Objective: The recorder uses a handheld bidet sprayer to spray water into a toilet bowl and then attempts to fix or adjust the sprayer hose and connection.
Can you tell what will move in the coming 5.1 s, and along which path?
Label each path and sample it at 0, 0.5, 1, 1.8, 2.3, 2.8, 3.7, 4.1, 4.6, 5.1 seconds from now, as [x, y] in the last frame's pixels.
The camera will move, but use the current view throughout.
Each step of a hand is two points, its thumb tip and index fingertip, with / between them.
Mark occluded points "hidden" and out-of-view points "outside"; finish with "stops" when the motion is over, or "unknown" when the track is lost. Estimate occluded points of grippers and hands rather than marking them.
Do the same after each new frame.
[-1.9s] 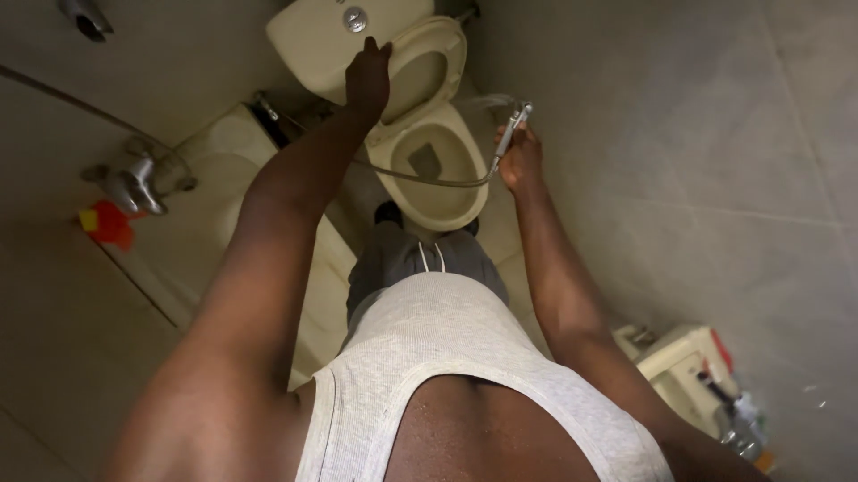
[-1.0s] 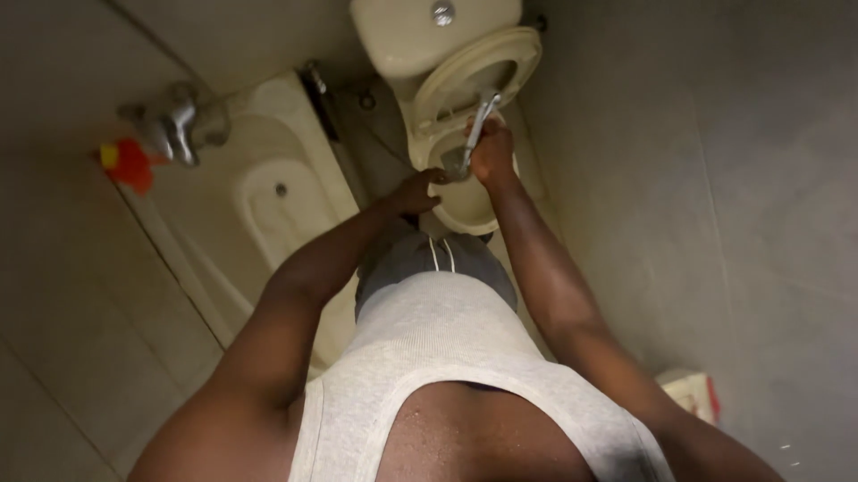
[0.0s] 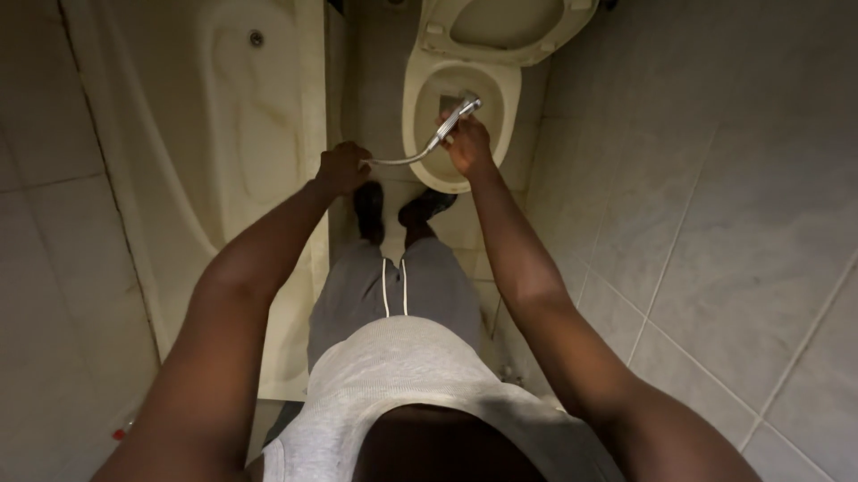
chrome bidet sprayer with hose: [454, 118] [500, 187] [508, 173] [485, 217] [444, 187] [445, 192] [466, 156] [440, 148] [463, 134] [482, 117]
left hand: [367, 169]/[368, 158] [395, 182]/[405, 170] [399, 178]/[410, 164] [381, 208]/[394, 193] [350, 190]/[355, 181] [362, 199]/[357, 190] [366, 183]/[374, 168] [346, 174]/[354, 162] [374, 176]/[380, 168] [406, 181]/[411, 173]
right hand: [461, 114]/[458, 111] [509, 184]/[507, 179] [516, 172]/[516, 165] [493, 217]/[488, 211] [456, 184]/[448, 179] [458, 188]/[450, 182] [477, 149]/[468, 148] [452, 140]/[445, 138] [470, 122]/[458, 125] [487, 118]/[482, 110]

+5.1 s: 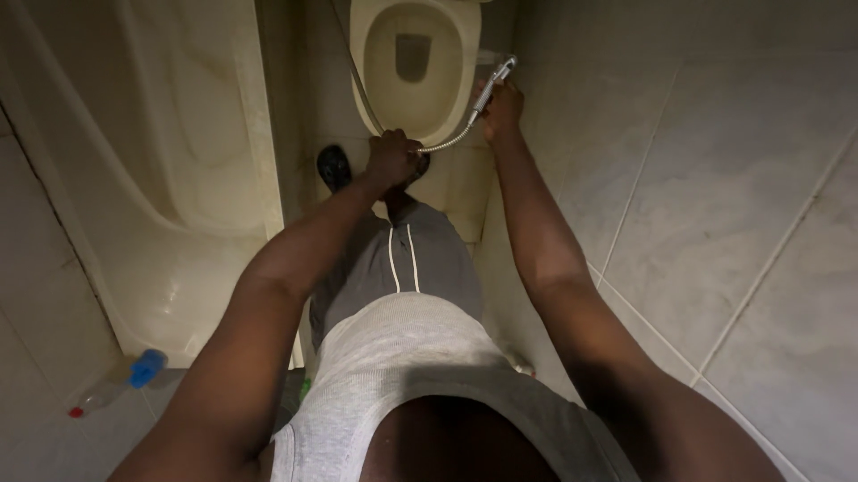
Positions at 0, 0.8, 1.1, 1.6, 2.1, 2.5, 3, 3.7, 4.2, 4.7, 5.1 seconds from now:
chrome bidet sprayer with hose: [493, 83] [507, 62] [544, 74] [544, 41] [583, 86] [543, 27] [497, 109] [564, 35] outside outside outside
left hand: [415, 158]/[420, 149] [432, 139]/[434, 128] [453, 139]/[455, 121] [448, 125]/[447, 112] [469, 135]/[472, 117] [421, 111]/[422, 94] [394, 167]/[400, 153] [535, 74]/[528, 46] outside outside outside
right hand: [498, 84]/[492, 76] [506, 56]/[501, 52] [548, 65]/[542, 59] [548, 38]/[542, 26] [589, 85]/[588, 69] [556, 20]/[550, 9] [507, 98]/[501, 92] [572, 45]/[568, 20] outside outside outside

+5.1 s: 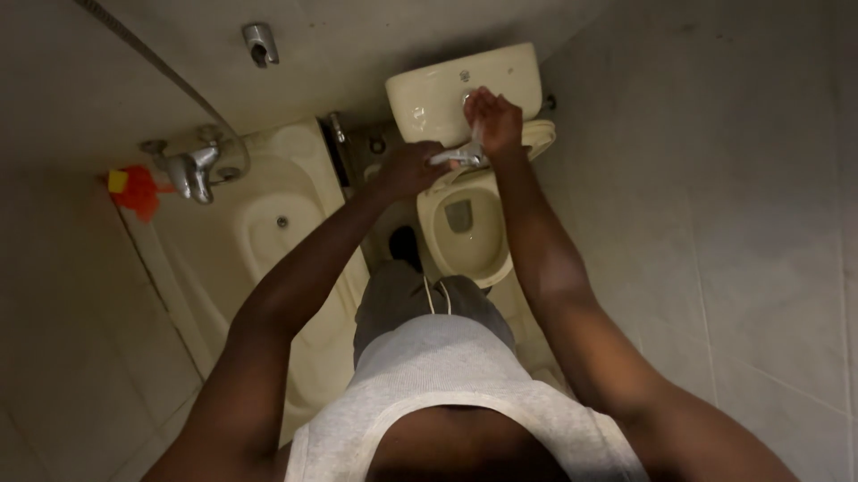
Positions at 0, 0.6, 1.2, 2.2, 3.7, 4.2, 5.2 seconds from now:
chrome bidet sprayer with hose: [459, 158] [416, 162] [412, 159] [463, 164] [467, 196] [491, 262] [504, 309]
cream toilet seat and lid: [523, 142] [523, 142] [523, 142] [521, 158] [498, 234] [487, 235] [477, 260]
left hand: [457, 168]/[441, 161] [416, 172]/[409, 164] [412, 167]/[410, 149] [465, 175]/[445, 167] [470, 207]/[463, 196] [499, 274]/[486, 261] [503, 325]/[502, 309]
right hand: [494, 95]/[480, 93] [414, 151]/[417, 113] [392, 141]/[394, 99] [482, 161]/[487, 125] [516, 276]/[551, 268] [528, 276]/[515, 280] [506, 265]/[500, 270]

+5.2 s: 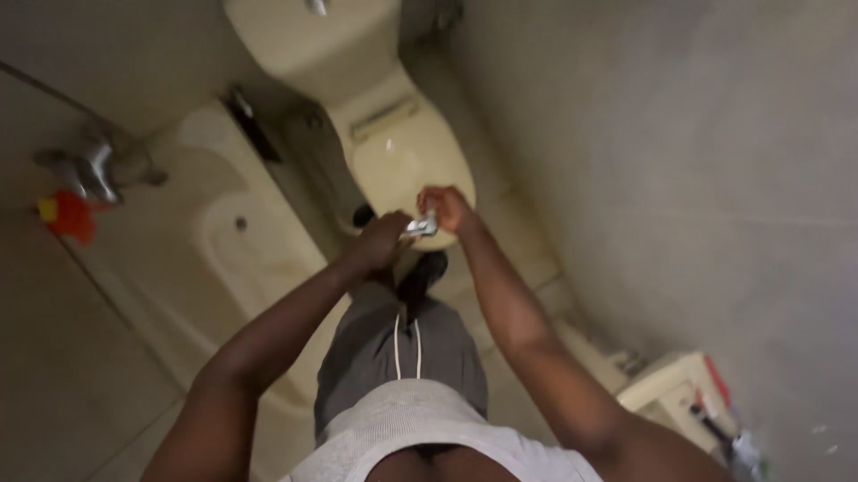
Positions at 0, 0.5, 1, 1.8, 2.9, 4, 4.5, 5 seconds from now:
chrome bidet sprayer with hose: [420, 228] [312, 138] outside outside outside stops
left hand: [416, 242]/[414, 227] [318, 153]/[308, 133] [95, 55]/outside outside [225, 153]/[222, 145] [247, 155]/[240, 144] [255, 165]/[251, 153] [214, 135]/[218, 126]
right hand: [427, 187]/[421, 194] [355, 107]/[350, 113] outside outside [147, 56]/[149, 73] [213, 107]/[212, 110] [248, 141]/[247, 142] [240, 136]/[239, 140]

